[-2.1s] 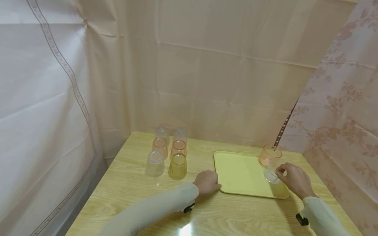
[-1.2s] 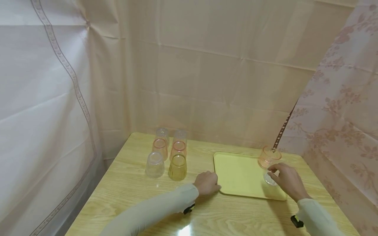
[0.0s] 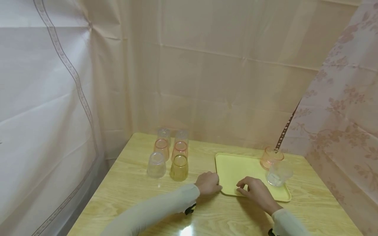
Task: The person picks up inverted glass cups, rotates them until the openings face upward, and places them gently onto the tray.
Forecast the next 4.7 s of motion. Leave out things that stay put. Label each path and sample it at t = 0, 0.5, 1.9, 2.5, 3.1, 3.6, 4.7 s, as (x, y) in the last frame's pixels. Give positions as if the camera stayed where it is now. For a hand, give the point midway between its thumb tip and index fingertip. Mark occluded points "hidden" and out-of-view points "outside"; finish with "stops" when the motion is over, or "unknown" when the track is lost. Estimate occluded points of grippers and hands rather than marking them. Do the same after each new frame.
left hand: (218, 189) (218, 189) (196, 158) (168, 155) (163, 159) (158, 160) (161, 164)
right hand: (238, 189) (229, 194) (226, 195) stops

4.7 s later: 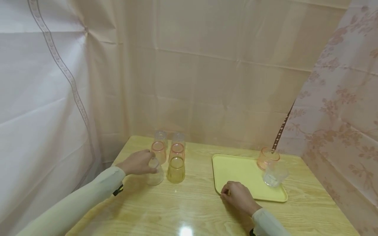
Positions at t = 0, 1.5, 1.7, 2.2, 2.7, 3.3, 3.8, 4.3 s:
clear glass cup: (155, 172) (159, 182) (162, 182) (167, 183) (178, 182) (192, 176) (199, 173) (205, 172)
left hand: (157, 165) (160, 172) (162, 174) (166, 175) (173, 175) (187, 171) (194, 170) (200, 169)
right hand: (222, 196) (222, 195) (222, 195) (222, 195) (222, 195) (222, 194) (218, 182) (217, 178)

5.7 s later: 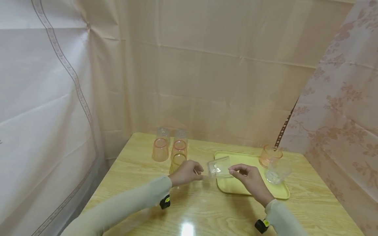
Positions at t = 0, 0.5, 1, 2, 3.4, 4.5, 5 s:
clear glass cup: (220, 168) (227, 166) (236, 165) (252, 168) (268, 181) (266, 182) (269, 181)
left hand: (205, 175) (207, 178) (211, 181) (216, 185) stops
right hand: (230, 171) (236, 169) (244, 168) (260, 171) (270, 186) (258, 179) (243, 182)

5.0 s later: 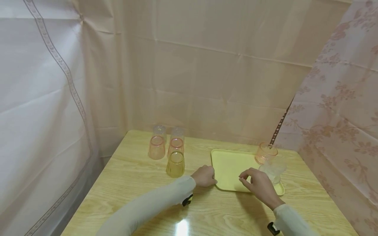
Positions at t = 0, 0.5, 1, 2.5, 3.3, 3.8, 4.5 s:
left hand: (213, 182) (213, 182) (212, 181) (191, 158) (183, 160) (181, 161) (182, 163)
right hand: (240, 179) (228, 187) (224, 189) stops

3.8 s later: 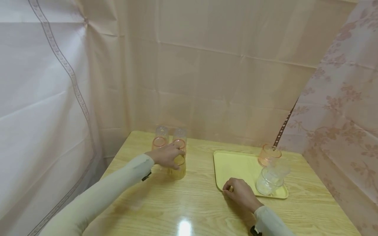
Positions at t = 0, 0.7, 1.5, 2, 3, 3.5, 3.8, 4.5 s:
yellow glass cup: (178, 167) (179, 167) (187, 165) (191, 162) (198, 161) (203, 164) (206, 166) (215, 164)
left hand: (183, 162) (184, 164) (187, 159) (188, 158) (195, 158) (200, 162) (201, 164) (201, 168)
right hand: (224, 192) (224, 192) (224, 192) (224, 192) (221, 183) (217, 170) (218, 169) (223, 165)

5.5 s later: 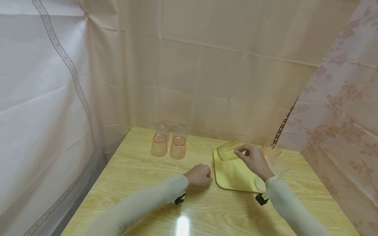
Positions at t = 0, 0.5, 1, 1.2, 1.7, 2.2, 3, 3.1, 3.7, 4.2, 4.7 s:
yellow glass cup: (229, 151) (235, 148) (239, 146) (241, 147) (246, 149) (250, 150) stops
left hand: (208, 180) (210, 179) (214, 181) stops
right hand: (235, 152) (241, 150) (244, 148) (246, 148) (251, 150) (254, 152) (254, 153) (254, 153) (252, 152) (250, 152) (240, 159)

